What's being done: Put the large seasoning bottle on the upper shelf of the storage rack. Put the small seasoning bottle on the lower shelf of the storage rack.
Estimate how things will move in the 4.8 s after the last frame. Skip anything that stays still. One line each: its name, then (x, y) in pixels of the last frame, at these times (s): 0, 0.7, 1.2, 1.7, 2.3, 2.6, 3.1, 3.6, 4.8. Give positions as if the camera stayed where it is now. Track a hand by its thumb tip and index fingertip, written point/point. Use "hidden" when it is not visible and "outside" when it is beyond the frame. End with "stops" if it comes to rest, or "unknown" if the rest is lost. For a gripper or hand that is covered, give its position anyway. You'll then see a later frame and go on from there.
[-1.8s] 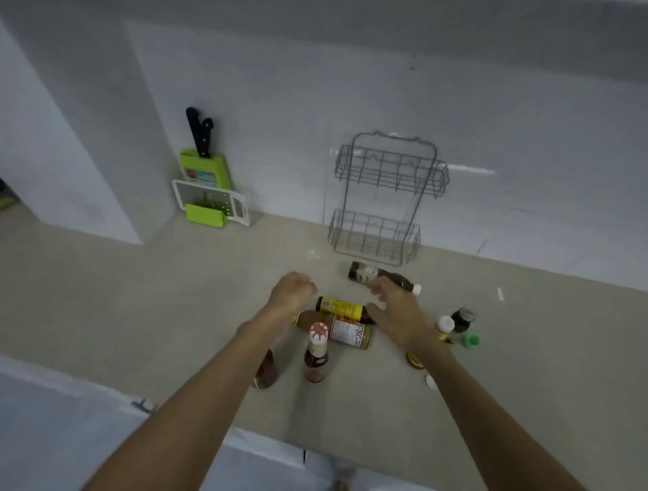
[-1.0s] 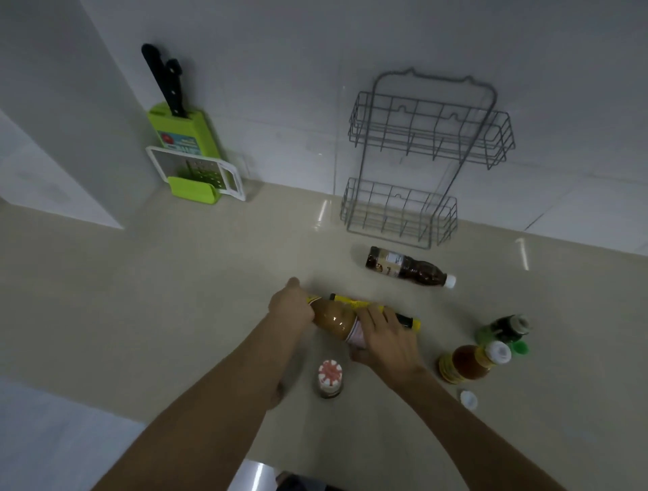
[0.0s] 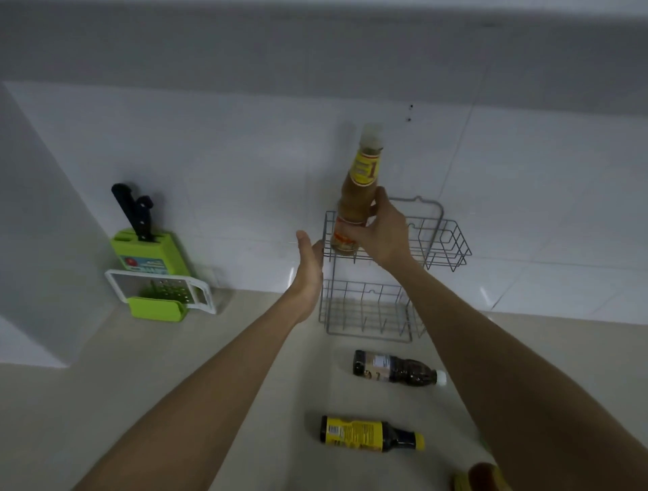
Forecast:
tall tan sauce bottle with red label: (356, 194) (342, 203) stops
large dark bottle with white cap: (398, 370) (384, 366) (389, 342) (413, 264) (374, 215) stops
dark Maggi bottle with yellow cap: (370, 434) (370, 434) (370, 434) (370, 434) (370, 434) (370, 434) (365, 420) (389, 300) (404, 221)
left hand: (301, 230)/(319, 241) (321, 301)/(318, 295) (376, 375)/(366, 338) (403, 319)/(388, 297) (353, 261)/(334, 213) (333, 275)/(312, 232) (339, 423)/(328, 394) (388, 348)/(370, 317) (202, 435)/(220, 389)
right hand: (337, 222)/(362, 203) (391, 368)/(387, 343) (410, 353)/(394, 332) (409, 258)/(422, 255) (365, 220)/(379, 198) (388, 252)/(406, 221) (383, 424)/(364, 403) (382, 312)/(398, 296) (311, 403)/(298, 406)

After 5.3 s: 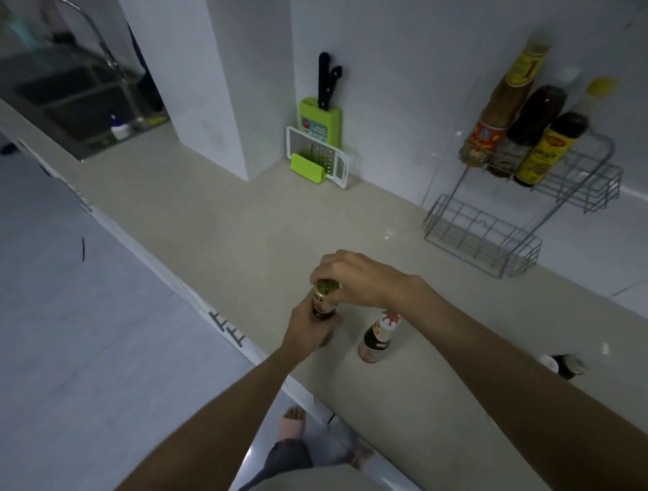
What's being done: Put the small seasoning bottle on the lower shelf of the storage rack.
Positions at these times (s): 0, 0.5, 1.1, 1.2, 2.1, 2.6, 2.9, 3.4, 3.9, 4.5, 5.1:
red sauce bottle with gold cap: (324, 306) (340, 286) (401, 226) (415, 220) (458, 203) (449, 204) stops
small dark bottle with red and white cap: (378, 338) (378, 338) (378, 338) (378, 338) (378, 338) (378, 338) (378, 338) (385, 328) (399, 305) (398, 290) (479, 230)
left hand: (338, 317)/(335, 304) (342, 296)/(356, 289) (396, 272)/(404, 228) (409, 265)/(413, 227) (423, 237)/(428, 211) (417, 242)/(427, 217) (363, 286)/(395, 271) (403, 342)/(399, 336) (422, 310)/(425, 307) (430, 289)/(425, 286) (457, 271)/(469, 244)
right hand: (322, 305)/(319, 287) (347, 242)/(355, 227) (419, 164)/(433, 175) (436, 156)/(448, 166) (450, 197)/(466, 192) (448, 195)/(468, 194) (430, 243)/(426, 241) (399, 311)/(402, 298) (435, 232)/(453, 252) (446, 233)/(451, 248) (473, 209)/(483, 218)

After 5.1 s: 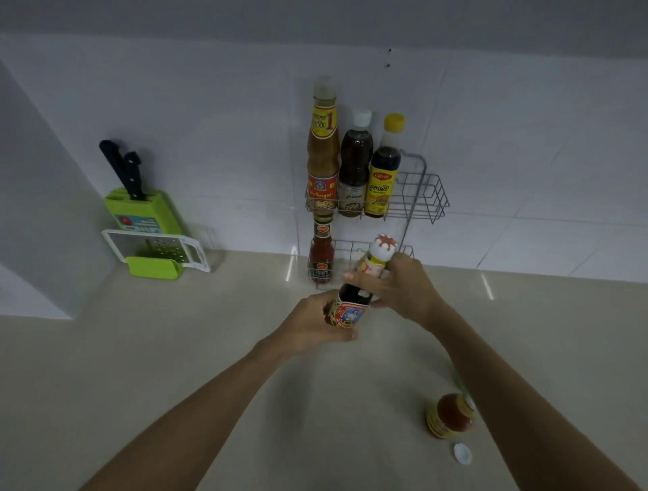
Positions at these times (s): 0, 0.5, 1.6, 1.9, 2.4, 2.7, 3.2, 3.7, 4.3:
small dark bottle with red and white cap: (359, 285) (353, 251) (344, 253) stops
orange chili sauce bottle with yellow label: (450, 415) (450, 415) (450, 415) (452, 408) (436, 420) (420, 439) (416, 455) (392, 424) (405, 314)
white bottle cap: (462, 454) (462, 454) (462, 454) (463, 447) (478, 377) (474, 377) (470, 380) (449, 357) (450, 256)
left hand: (360, 340)/(357, 299) (329, 283)/(314, 242) (424, 428)/(427, 373) (468, 436)/(458, 396) (452, 444)/(449, 415) (433, 462)/(452, 436) (444, 485)/(463, 466) (427, 447)/(429, 428) (411, 384)/(406, 350)
right hand: (344, 276)/(357, 276) (339, 245)/(352, 249) (497, 429)/(478, 420) (461, 460)/(467, 443) (491, 379)/(479, 365) (477, 382)/(470, 366) (480, 393)/(459, 364) (450, 346)/(448, 351) (425, 249)/(440, 276)

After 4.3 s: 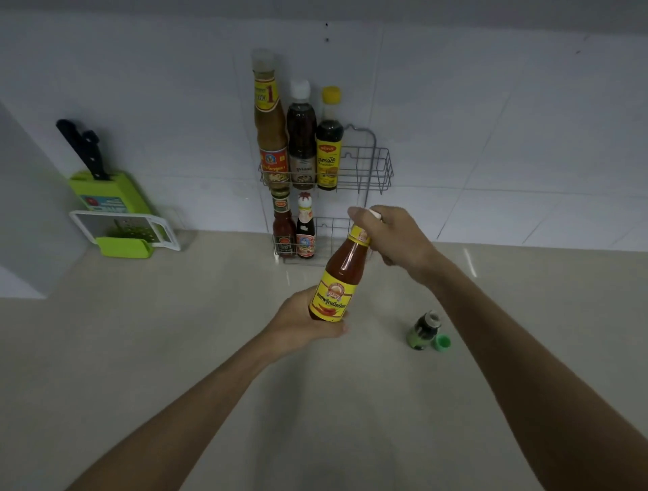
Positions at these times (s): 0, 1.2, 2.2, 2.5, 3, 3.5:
orange chili sauce bottle with yellow label: (341, 271) (326, 230) stops
white bottle cap: (373, 214) (328, 203) stops
small dark bottle with green label: (423, 331) (423, 331) (398, 319) (375, 314) (353, 288) (357, 257)
green bottle cap: (442, 343) hidden (420, 297) (394, 288) (375, 267) (370, 229)
left hand: (346, 332)/(345, 305) (318, 267)/(309, 240) (410, 333)/(408, 309) (387, 327)/(387, 298) (362, 307)/(344, 286) (359, 302)/(343, 264)
right hand: (351, 208)/(366, 233) (364, 233)/(365, 222) (418, 311)/(405, 290) (378, 285)/(375, 262) (370, 273)/(369, 255) (349, 253)/(361, 234)

